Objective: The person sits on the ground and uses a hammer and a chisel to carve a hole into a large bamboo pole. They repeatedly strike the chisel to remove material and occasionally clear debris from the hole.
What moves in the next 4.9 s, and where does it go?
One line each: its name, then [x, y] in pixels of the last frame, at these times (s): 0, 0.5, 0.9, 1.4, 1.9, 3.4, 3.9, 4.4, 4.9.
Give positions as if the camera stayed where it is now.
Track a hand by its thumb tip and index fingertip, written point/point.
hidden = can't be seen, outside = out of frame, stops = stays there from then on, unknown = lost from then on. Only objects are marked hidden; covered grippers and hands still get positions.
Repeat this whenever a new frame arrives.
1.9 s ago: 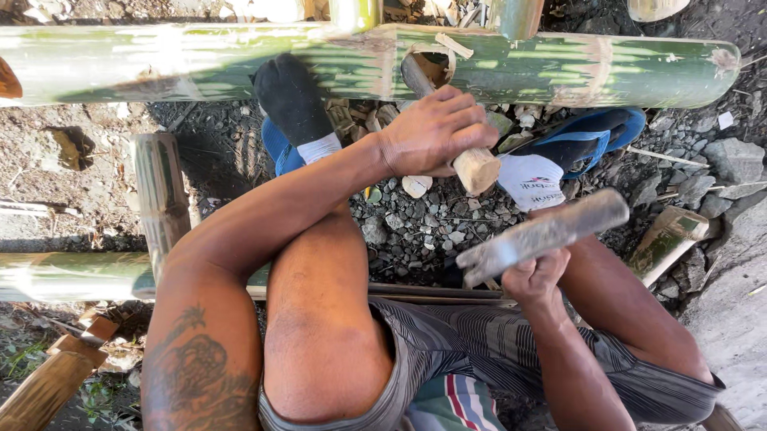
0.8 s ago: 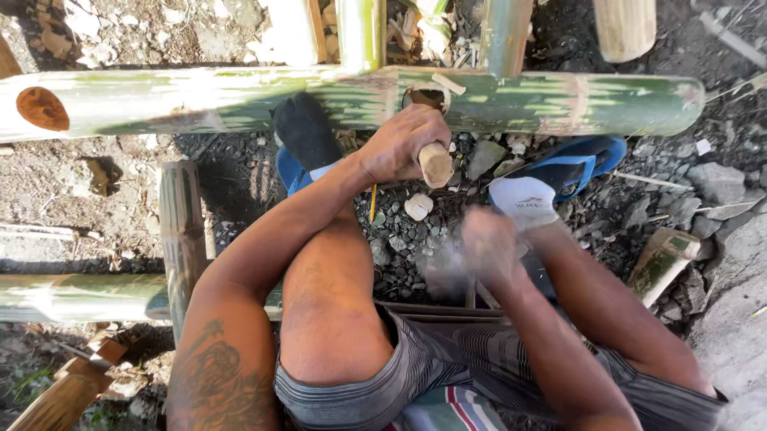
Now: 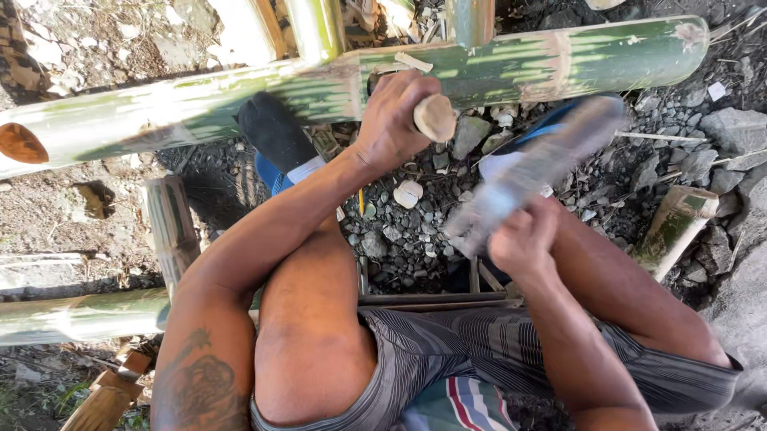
steel claw hammer: [533, 180] [412, 119] [500, 139] [411, 89] [428, 106] [476, 183] [424, 203] [439, 261] [407, 201]
wooden-handled chisel: [419, 105] [384, 119] [386, 70] [381, 104] [434, 89] [390, 143] [390, 135] [394, 132] [392, 128]
left hand: [443, 127]/[438, 91] [418, 127]/[415, 89] [422, 104]/[420, 74] [415, 106]/[407, 61] [435, 98]/[434, 69] [395, 176]/[416, 169] [406, 167]/[419, 148] [411, 160]/[423, 146] [407, 163]/[416, 143]
right hand: [503, 205]/[496, 205] [432, 150]/[446, 152] [497, 174]/[492, 171] [435, 132]/[449, 139] [447, 143]/[447, 144] [479, 212]/[490, 216] [442, 226]/[457, 220] [432, 253]/[451, 234] [426, 226]/[448, 221]

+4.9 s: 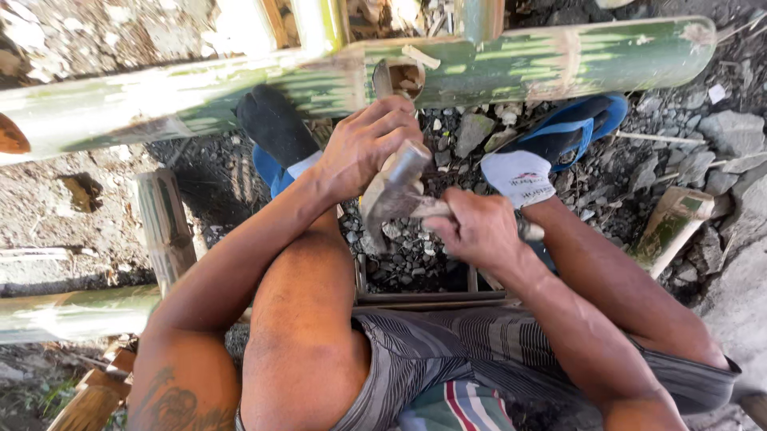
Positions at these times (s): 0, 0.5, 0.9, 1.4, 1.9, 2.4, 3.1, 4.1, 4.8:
steel claw hammer: [405, 201] [415, 340] [447, 294] [417, 217] [433, 232] [421, 247] [425, 282] [429, 199] [417, 266]
wooden-handled chisel: [391, 126] [391, 132] [397, 124] [413, 133] [362, 9] [399, 154] [418, 155] [422, 144] [420, 140]
left hand: [406, 162]/[416, 141] [405, 161]/[407, 130] [406, 153]/[411, 115] [415, 164]/[436, 139] [407, 59]/outside [382, 176]/[410, 184] [413, 183]/[434, 174] [396, 144]/[433, 144] [419, 170]/[441, 167]
right hand: [425, 227]/[448, 221] [418, 265]/[440, 242] [425, 235]/[446, 228] [427, 239]/[434, 238] [437, 255]/[449, 247] [429, 267]/[443, 258] [427, 267]/[453, 253] [431, 242]/[452, 238] [427, 268]/[452, 253]

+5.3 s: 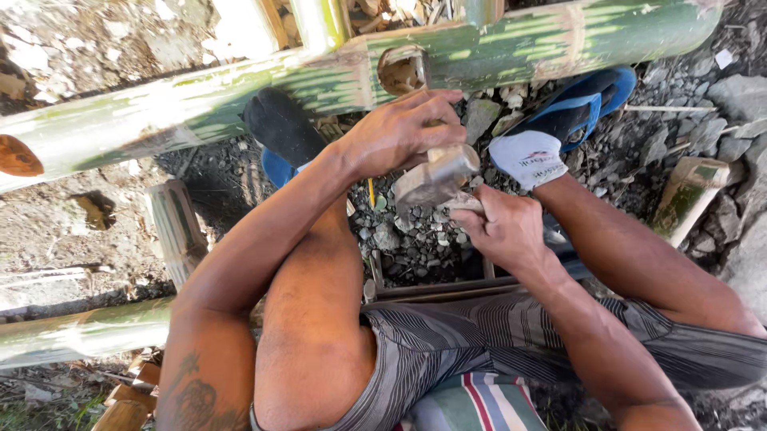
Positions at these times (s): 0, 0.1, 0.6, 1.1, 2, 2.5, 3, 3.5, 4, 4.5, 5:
steel claw hammer: [441, 186] [441, 233] [455, 228] [440, 158] [462, 229] [526, 274] [547, 259] [512, 109] [509, 183] [438, 232] [393, 206]
wooden-handled chisel: [433, 122] [438, 133] [441, 122] [423, 103] [442, 120] [450, 118] [463, 114] [452, 87] [418, 130] [385, 128] [379, 121]
left hand: [428, 159]/[464, 141] [429, 159]/[468, 138] [429, 148]/[464, 125] [424, 112]/[455, 94] [447, 151]/[474, 146] [464, 147]/[486, 127] [478, 138]/[496, 104] [473, 119]/[482, 86] [424, 159]/[446, 144] [392, 161]/[406, 146] [383, 143]/[397, 133]
right hand: [458, 237]/[467, 230] [460, 244]/[473, 229] [467, 234]/[481, 220] [457, 182]/[476, 176] [462, 250]/[481, 239] [489, 247]/[499, 238] [504, 223]/[509, 218] [509, 156]/[504, 172] [503, 219]/[497, 217] [442, 251]/[464, 235] [413, 233]/[448, 213]

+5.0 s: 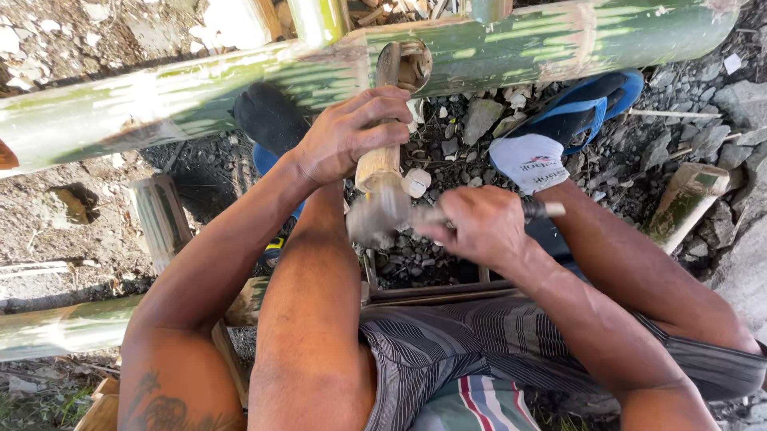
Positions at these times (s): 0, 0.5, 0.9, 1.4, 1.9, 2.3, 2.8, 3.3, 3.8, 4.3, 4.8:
steel claw hammer: [395, 213] [388, 197] [357, 235] [398, 301] [451, 206] [495, 225] [512, 237] [502, 176] [527, 176] [558, 210] [488, 146]
wooden-handled chisel: [383, 126] [388, 118] [390, 106] [399, 109] [406, 124] [451, 96] [456, 126] [455, 117] [446, 107] [433, 100] [422, 126]
left hand: [387, 148]/[401, 139] [399, 136]/[409, 112] [402, 135]/[415, 90] [414, 131]/[421, 87] [425, 140]/[419, 108] [448, 127]/[474, 81] [472, 159]/[502, 156] [476, 139]/[504, 134] [468, 146]/[486, 112] [449, 135]/[467, 107] [433, 156]/[443, 156]
right hand: [416, 242]/[452, 222] [414, 237]/[453, 216] [415, 252]/[452, 227] [425, 249]/[455, 223] [464, 230]/[470, 224] [494, 249]/[492, 244] [503, 258]/[500, 248] [508, 219]/[502, 221] [500, 206]/[502, 208] [504, 196]/[507, 208] [488, 186]/[485, 188]

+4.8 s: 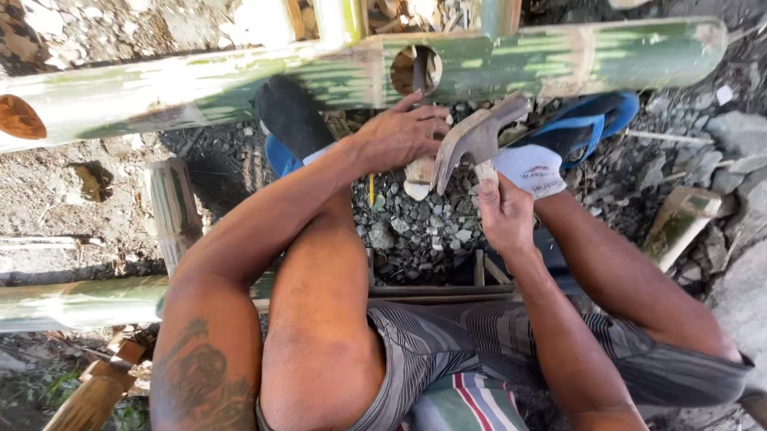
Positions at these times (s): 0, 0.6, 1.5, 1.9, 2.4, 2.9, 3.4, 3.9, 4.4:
steel claw hammer: [482, 146] [458, 206] [417, 269] [411, 176] [395, 221] [423, 133] [421, 112] [473, 160] [407, 207]
wooden-handled chisel: [421, 126] [408, 124] [397, 114] [397, 115] [403, 113] [414, 98] [389, 96] [384, 135] [370, 123]
left hand: [431, 155]/[440, 154] [412, 156]/[433, 151] [403, 151]/[418, 134] [396, 132]/[419, 125] [416, 135]/[427, 108] [422, 116]/[434, 84] [421, 118]/[429, 96] [369, 152]/[406, 147] [362, 143]/[385, 136]
right hand: [481, 182]/[479, 186] [459, 229]/[471, 225] [427, 249]/[456, 225] [424, 212]/[457, 201] [428, 223]/[453, 212] [434, 167]/[449, 157] [446, 149]/[454, 141] [474, 191]/[483, 200] [424, 231]/[448, 228]

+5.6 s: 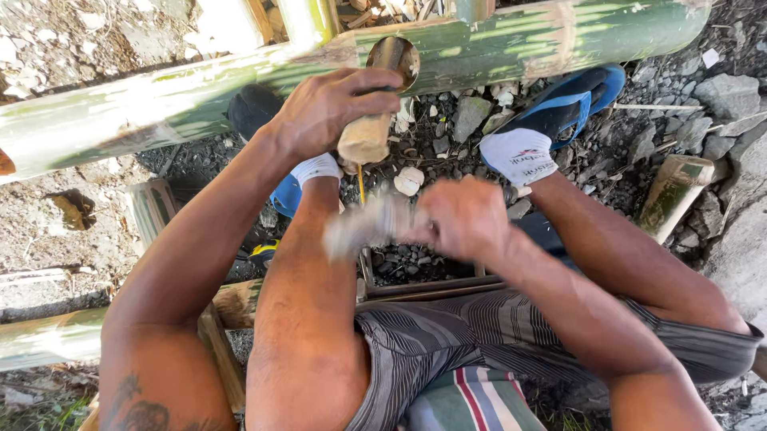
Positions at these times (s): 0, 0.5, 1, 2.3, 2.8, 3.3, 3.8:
steel claw hammer: [381, 225] [417, 113] [469, 90] [452, 189] [400, 241] [415, 136] [417, 157]
wooden-handled chisel: [374, 110] [390, 87] [392, 121] [402, 123] [409, 116] [398, 109] [401, 112]
left hand: [363, 117]/[392, 105] [415, 90]/[431, 61] [391, 129]/[411, 121] [380, 143]/[423, 134] [390, 129]/[432, 112] [393, 114]/[439, 95] [391, 125]/[425, 116]
right hand: [402, 221]/[433, 209] [445, 159]/[463, 154] [479, 130]/[484, 132] [468, 218]/[489, 215] [428, 250]/[460, 235] [437, 190]/[460, 189] [436, 187]/[458, 184]

